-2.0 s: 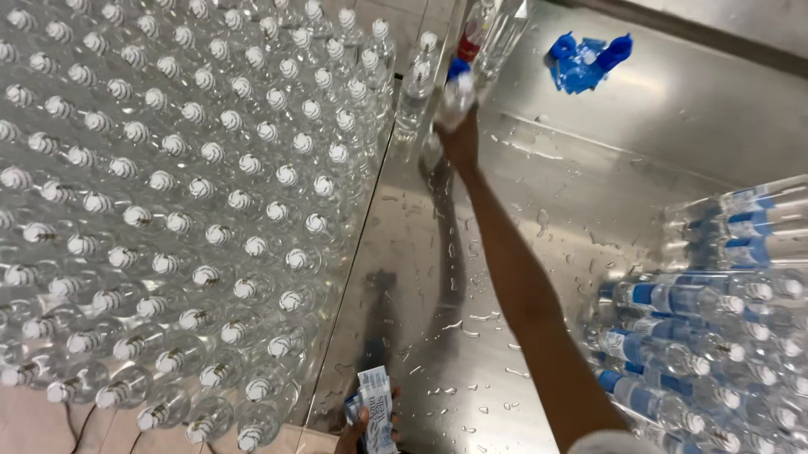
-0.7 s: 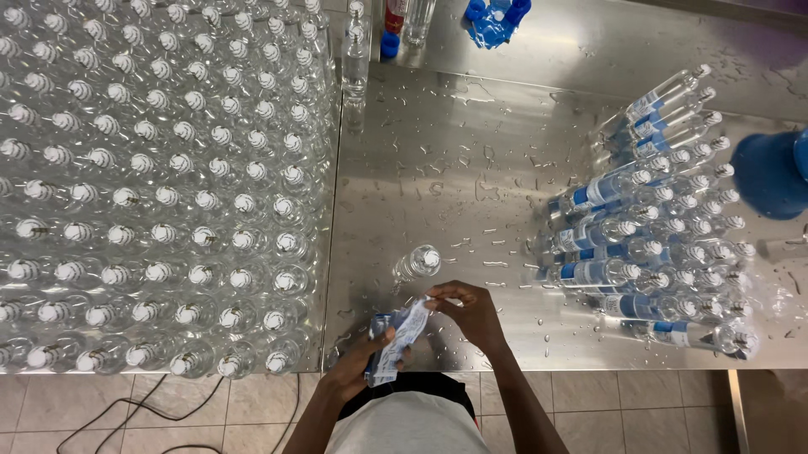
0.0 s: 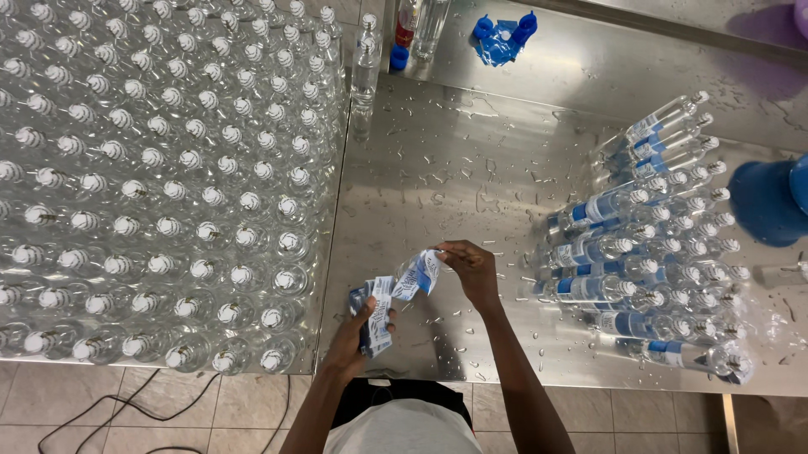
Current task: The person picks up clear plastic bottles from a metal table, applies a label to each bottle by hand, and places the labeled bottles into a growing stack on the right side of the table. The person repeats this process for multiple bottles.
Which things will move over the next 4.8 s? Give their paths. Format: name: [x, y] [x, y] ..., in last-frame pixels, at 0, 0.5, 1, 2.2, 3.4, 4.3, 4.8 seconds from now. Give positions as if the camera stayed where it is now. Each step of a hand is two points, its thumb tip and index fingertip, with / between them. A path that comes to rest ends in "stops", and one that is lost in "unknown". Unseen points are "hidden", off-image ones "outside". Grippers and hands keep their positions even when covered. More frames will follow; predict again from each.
clear plastic bottle with white cap: [414, 270] [414, 270] [414, 270] [416, 269] [414, 264] [574, 220] [579, 220]
stack of blue and white labels: [374, 315] [388, 317] [353, 325] [354, 339] [334, 357] [359, 349] [278, 402]
blue and white sleeve label: [423, 271] [426, 277] [428, 262] [413, 272] [408, 269] [562, 225] hidden
left hand: [373, 300]/[388, 288] [386, 311]/[403, 298] [352, 321]/[370, 306] [352, 332]/[368, 322] [330, 354]/[353, 333] [355, 344]/[377, 327] [262, 421]/[295, 370]
right hand: [440, 254]/[440, 247] [436, 261]/[435, 250] [440, 248]/[438, 237] [408, 285]/[420, 256] [375, 330]/[383, 319] [559, 220]/[608, 211] [534, 229]/[553, 209]

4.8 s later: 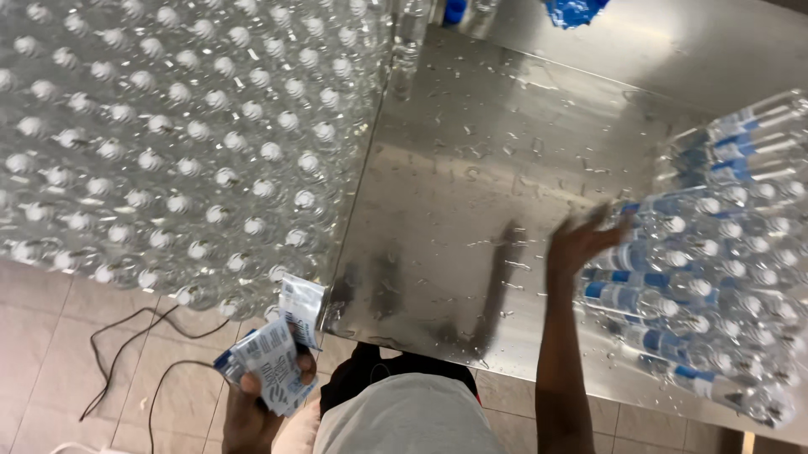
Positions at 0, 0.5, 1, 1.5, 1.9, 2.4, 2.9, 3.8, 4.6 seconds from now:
clear plastic bottle with white cap: [408, 35] [408, 35] [408, 35] [409, 59] [427, 238] [431, 257] stops
stack of blue and white labels: [268, 363] [230, 390] [283, 350] [324, 321] [359, 297] [371, 316] [388, 338] [356, 318] [350, 315]
blue and white sleeve label: hidden hidden hidden hidden hidden hidden [424, 323] [434, 253] [426, 255]
left hand: [248, 380]/[291, 333] [203, 406]/[249, 353] unknown
right hand: [572, 222]/[598, 204] [298, 374]/[284, 366] [415, 81]/[440, 58] [390, 69]/[431, 42] [409, 242]/[436, 230] [463, 291]/[458, 282] [431, 319]/[438, 303] [451, 271]/[453, 255] [421, 273]/[453, 233]

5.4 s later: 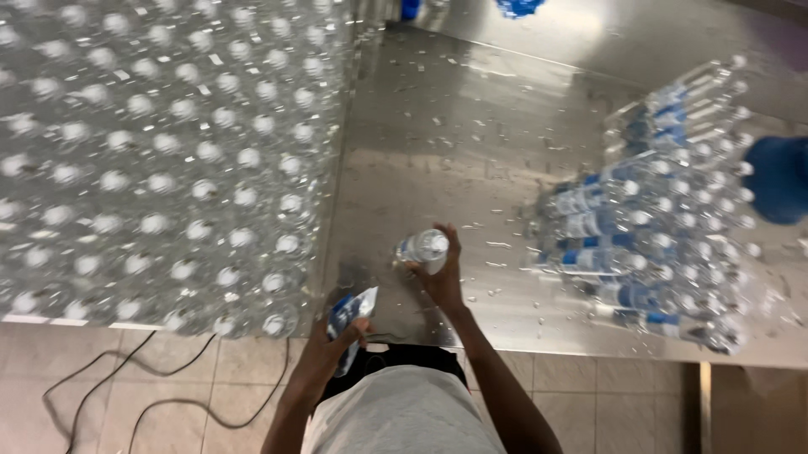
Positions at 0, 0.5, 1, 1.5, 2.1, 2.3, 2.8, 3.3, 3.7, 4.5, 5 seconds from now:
clear plastic bottle with white cap: [423, 248] [537, 246] hidden hidden hidden hidden hidden hidden hidden hidden hidden
clear plastic bottle with white cap: [369, 13] [369, 13] [369, 13] outside [423, 229] [429, 233] stops
stack of blue and white labels: [352, 317] [387, 309] [374, 321] [381, 309] [391, 292] [399, 309] [398, 328] [381, 308] [385, 301] [378, 304] [396, 265]
blue and white sleeve label: [415, 250] [526, 248] hidden hidden hidden hidden hidden hidden hidden hidden hidden
blue and white sleeve label: hidden hidden hidden hidden hidden hidden [417, 310] [435, 244] [429, 258] [437, 221] [440, 220]
left hand: [364, 319]/[370, 327] [401, 311]/[400, 306] [385, 321]/[388, 326] unknown
right hand: [408, 264]/[451, 226] [519, 240]/[575, 243] [427, 175]/[443, 150] [356, 16]/outside [412, 246]/[440, 221] [445, 273]/[450, 255] [426, 299]/[429, 287] [466, 243]/[459, 233] [439, 259]/[446, 238] [456, 220]/[457, 212] [453, 207]/[446, 199]

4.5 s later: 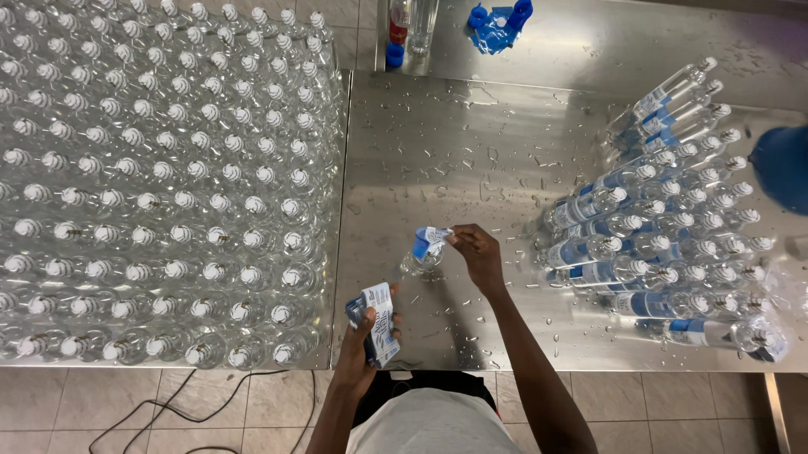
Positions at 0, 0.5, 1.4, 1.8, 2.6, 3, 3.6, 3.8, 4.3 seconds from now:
stack of blue and white labels: [376, 322] [392, 284] [396, 285] [397, 275] [402, 283] [416, 274] [429, 269] [429, 267] [377, 315]
blue and white sleeve label: [431, 241] [432, 239] [425, 232] [426, 241] [426, 241] [420, 247] [426, 250] [430, 250] [420, 257]
left hand: [372, 309]/[386, 286] [393, 271]/[407, 265] [406, 281]/[397, 244] [409, 276]/[401, 238] [416, 285]/[413, 247] [439, 277]/[427, 263] [455, 277]/[442, 261] [450, 274]/[440, 258] [387, 308]/[383, 283]
right hand: [448, 238]/[448, 231] [442, 226]/[436, 220] [440, 225]/[437, 218] [440, 229]/[435, 220] [442, 231]/[435, 224] [440, 234]/[432, 227] [453, 250]/[447, 231] [431, 270]/[435, 214] [418, 272]/[432, 225]

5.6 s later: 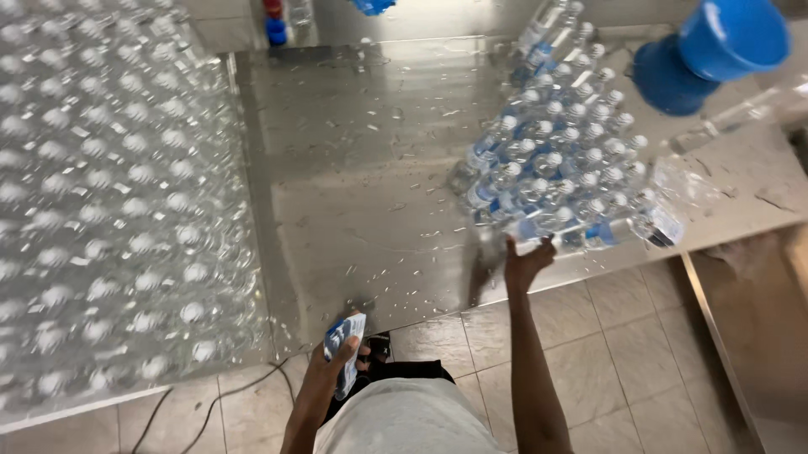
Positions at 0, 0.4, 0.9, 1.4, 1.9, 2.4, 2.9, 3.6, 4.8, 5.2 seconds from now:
clear plastic bottle with white cap: hidden hidden [273, 324] [324, 298] stops
stack of blue and white labels: [343, 343] [296, 406] [231, 447] [277, 394] [300, 384] [303, 368] [275, 350] [276, 352] [271, 361] [270, 364]
blue and white sleeve label: hidden hidden hidden hidden [299, 383] [302, 366] [308, 316] [313, 306] [318, 304] [320, 302]
left hand: [354, 338]/[357, 317] [286, 393]/[310, 367] [223, 433]/[257, 408] [275, 370]/[307, 367] [308, 354]/[328, 353] [306, 345]/[327, 341] [268, 331]/[289, 315] [269, 335]/[290, 320] [264, 346]/[288, 331] [261, 348]/[286, 333]
right hand: [509, 237]/[553, 237] [306, 329]/[310, 317] [262, 336]/[281, 303] [325, 347]/[344, 322] [320, 351]/[322, 337] [324, 340]/[322, 322] [327, 295]/[318, 284] [328, 318]/[330, 270] [325, 316]/[334, 260] [315, 320]/[332, 264]

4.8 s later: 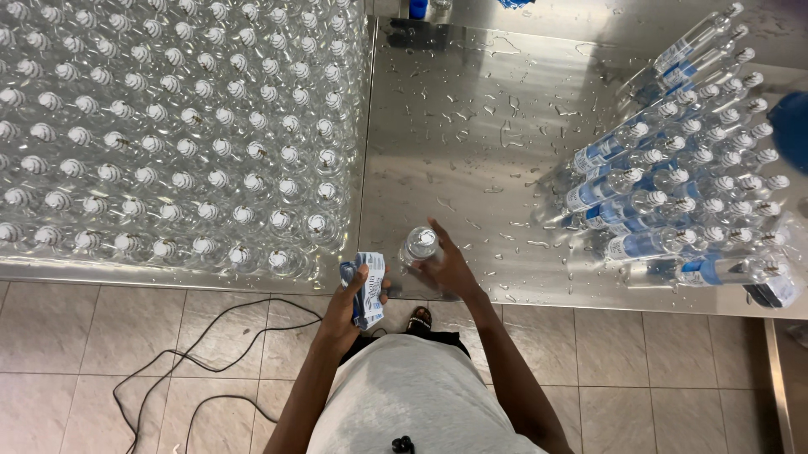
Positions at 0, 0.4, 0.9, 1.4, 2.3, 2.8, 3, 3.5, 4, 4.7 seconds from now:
clear plastic bottle with white cap: [419, 247] [419, 247] [502, 247] [611, 231] stops
clear plastic bottle with white cap: [321, 224] [321, 224] [321, 224] [321, 224] [418, 240] [424, 239] [424, 239] [424, 239] [431, 232] [426, 236]
stack of blue and white labels: [365, 288] [363, 290] [382, 288] [363, 297] [369, 299] [397, 306] [393, 300] [384, 285] stops
blue and white sleeve label: [418, 248] [417, 249] [496, 250] [597, 234] stops
blue and white sleeve label: hidden hidden hidden hidden hidden [411, 295] [409, 289] [425, 245] [439, 227] [429, 234]
left hand: [366, 270]/[381, 268] [363, 271]/[379, 269] [381, 268]/[402, 269] [358, 280]/[382, 279] [369, 278]/[391, 287] [411, 281]/[415, 286] [407, 278]/[401, 282] [383, 267]/[399, 273] stops
right hand: [413, 266]/[432, 218] [401, 268]/[427, 223] [484, 247]/[525, 230] [481, 244]/[509, 233] [407, 254]/[435, 231] [409, 293]/[414, 265] [419, 283]/[422, 256] [433, 245]/[435, 227] [442, 212]/[441, 201] [429, 248]/[437, 213]

